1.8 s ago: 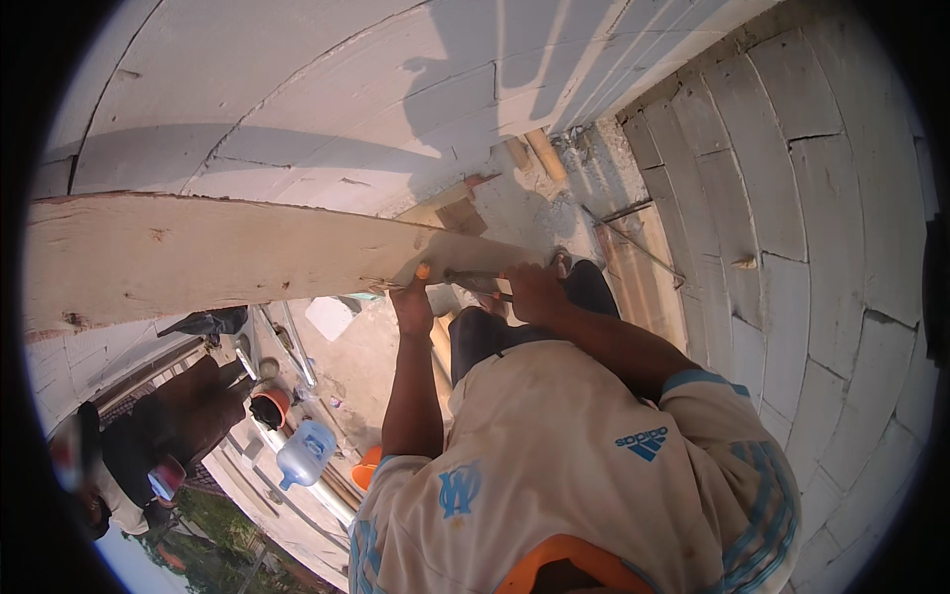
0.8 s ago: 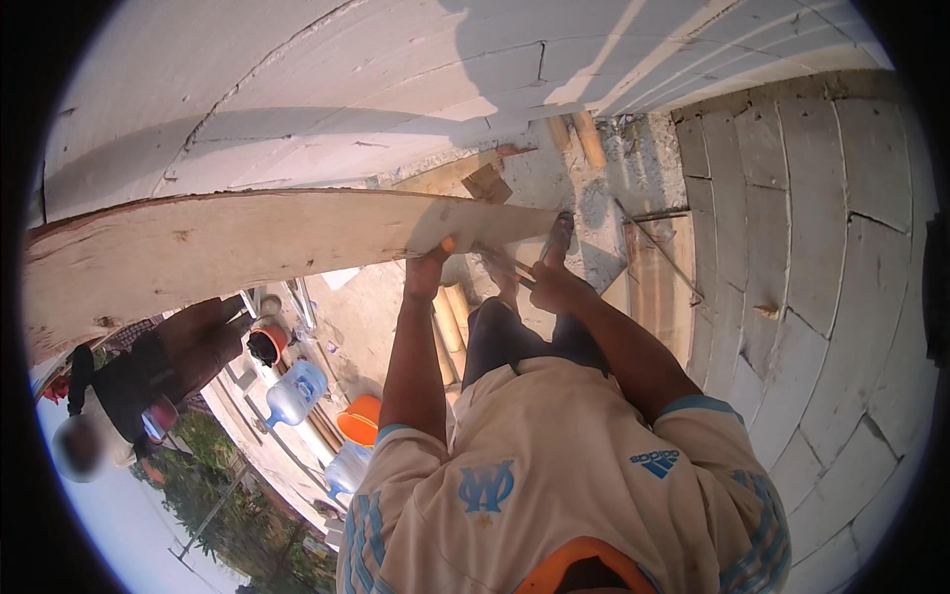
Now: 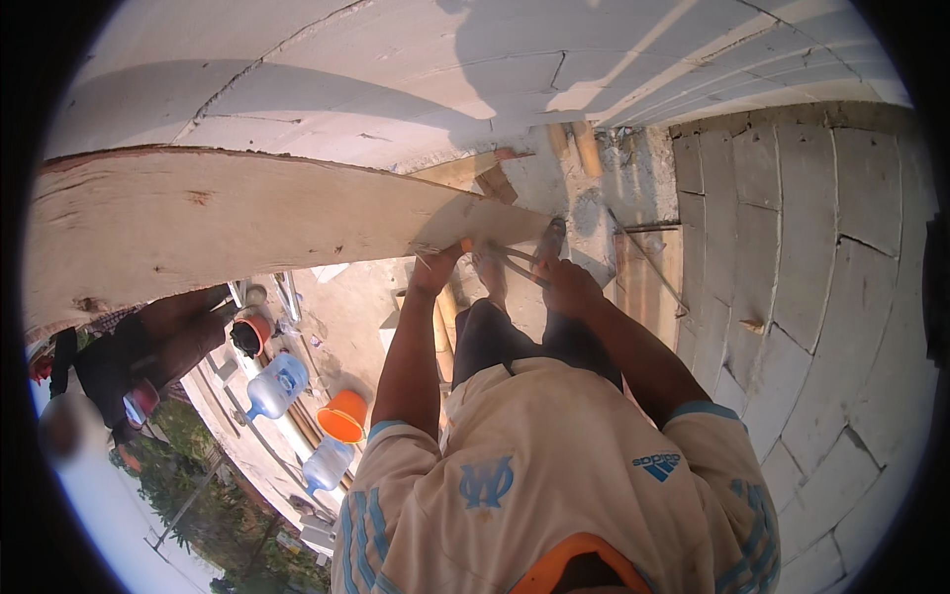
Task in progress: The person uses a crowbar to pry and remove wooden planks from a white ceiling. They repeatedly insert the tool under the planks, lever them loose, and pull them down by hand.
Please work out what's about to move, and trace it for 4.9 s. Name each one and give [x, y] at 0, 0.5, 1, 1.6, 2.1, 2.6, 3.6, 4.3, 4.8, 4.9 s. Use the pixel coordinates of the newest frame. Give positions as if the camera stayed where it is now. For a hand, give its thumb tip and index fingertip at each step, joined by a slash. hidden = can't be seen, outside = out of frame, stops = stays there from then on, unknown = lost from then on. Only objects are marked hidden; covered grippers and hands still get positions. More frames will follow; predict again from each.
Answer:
long plywood plank: [297, 212] [288, 215] [356, 226] [360, 218] [359, 217] [374, 204] [360, 220] [365, 217] [380, 206] [377, 210]
metal pincers with black and orange handles: [520, 261] [508, 253] [502, 237] [501, 248] [503, 247] [498, 229] [502, 252] stops
left hand: [468, 242]/[465, 227] [462, 234]/[461, 221] [451, 235]/[448, 224] [455, 230]/[453, 221] [453, 231]/[455, 222] [454, 221]/[455, 214] [455, 234]/[453, 225] stops
right hand: [553, 288]/[552, 267] [535, 270]/[531, 250] [529, 242]/[518, 223] [523, 263]/[520, 237] [526, 267]/[521, 239] [520, 236]/[509, 213] [526, 276]/[521, 254] [525, 273]/[519, 249] [525, 258]/[520, 235] [528, 271]/[524, 243]

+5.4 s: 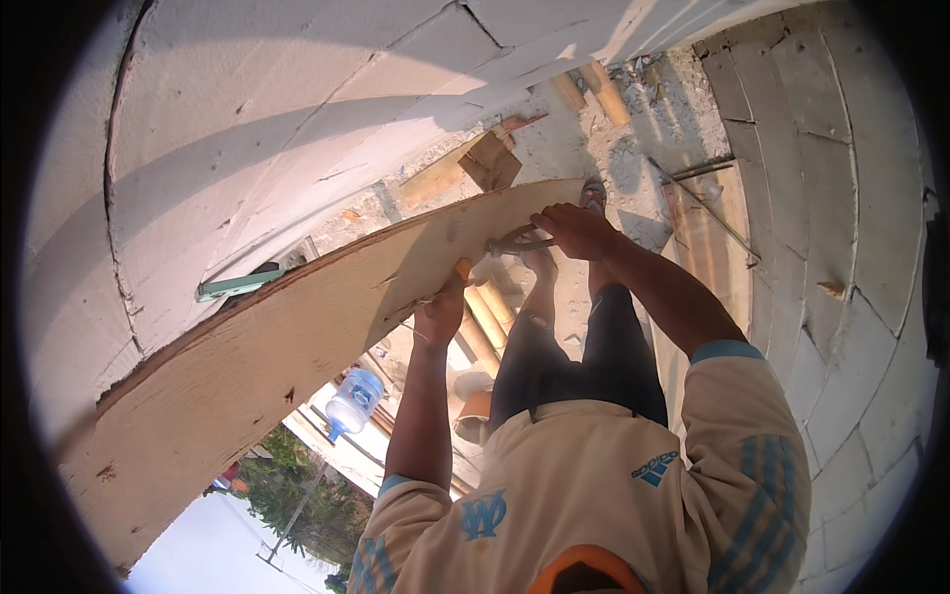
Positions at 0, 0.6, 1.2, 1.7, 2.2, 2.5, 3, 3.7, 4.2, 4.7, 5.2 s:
long plywood plank: [327, 312] [330, 312] [411, 266] [317, 271] [281, 154] [307, 84] [258, 30] [178, 50] [178, 301] [300, 459] [323, 451]
metal pincers with black and orange handles: [527, 239] [534, 250] [727, 318] [736, 327] [540, 281] [554, 307] [631, 319] [635, 344] [673, 310] [527, 399] [296, 466]
left hand: [463, 265]/[459, 255] [470, 268]/[464, 254] [460, 264]/[444, 247] [494, 248]/[482, 231] [509, 236]/[507, 224] [513, 228]/[506, 204] [373, 288]/[346, 237] [95, 501]/[81, 441] [152, 529]/[141, 497] [273, 501]/[272, 482] [303, 482]/[305, 470]
right hand: [554, 241]/[538, 218] [570, 251]/[556, 227] [726, 344]/[728, 338] [725, 347]/[728, 332] [580, 326]/[561, 267] [576, 363]/[557, 294] [621, 363]/[627, 343] [621, 384]/[630, 368] [682, 356]/[671, 317] [553, 432]/[540, 401] [355, 479]/[316, 451]

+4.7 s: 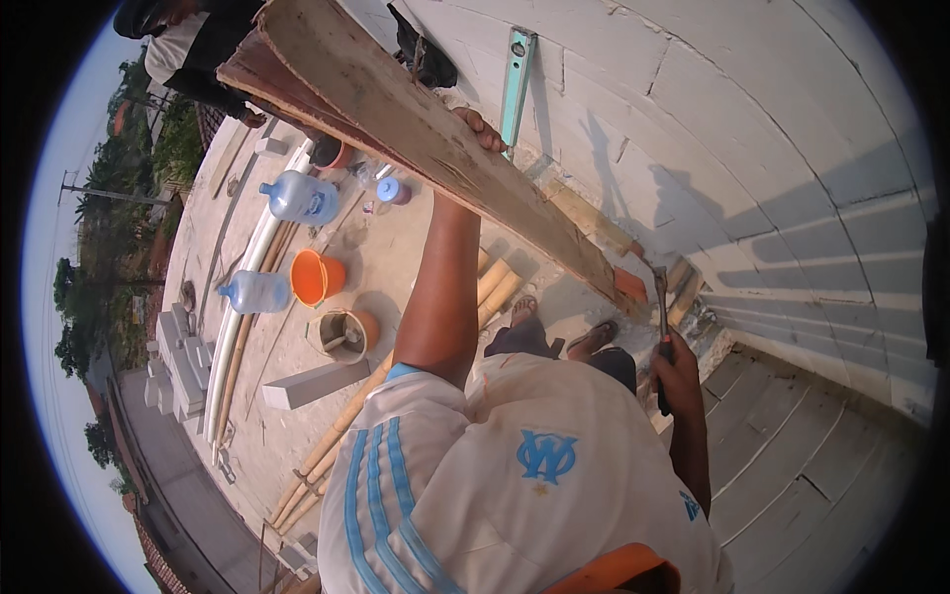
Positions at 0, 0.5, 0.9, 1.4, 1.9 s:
long plywood plank: [445, 156] [402, 179] [410, 178] [433, 175] [425, 175]
metal pincers with black and orange handles: [663, 327] [650, 194] [626, 173] [526, 226] [579, 190]
left hand: [433, 124]/[469, 127] [387, 160]/[411, 161] [392, 161]/[413, 162] [409, 153]/[433, 161] [413, 157]/[431, 164]
right hand: [654, 354]/[653, 337] [589, 235]/[614, 199] [558, 228]/[576, 204] [551, 242]/[565, 216] [572, 240]/[587, 219]

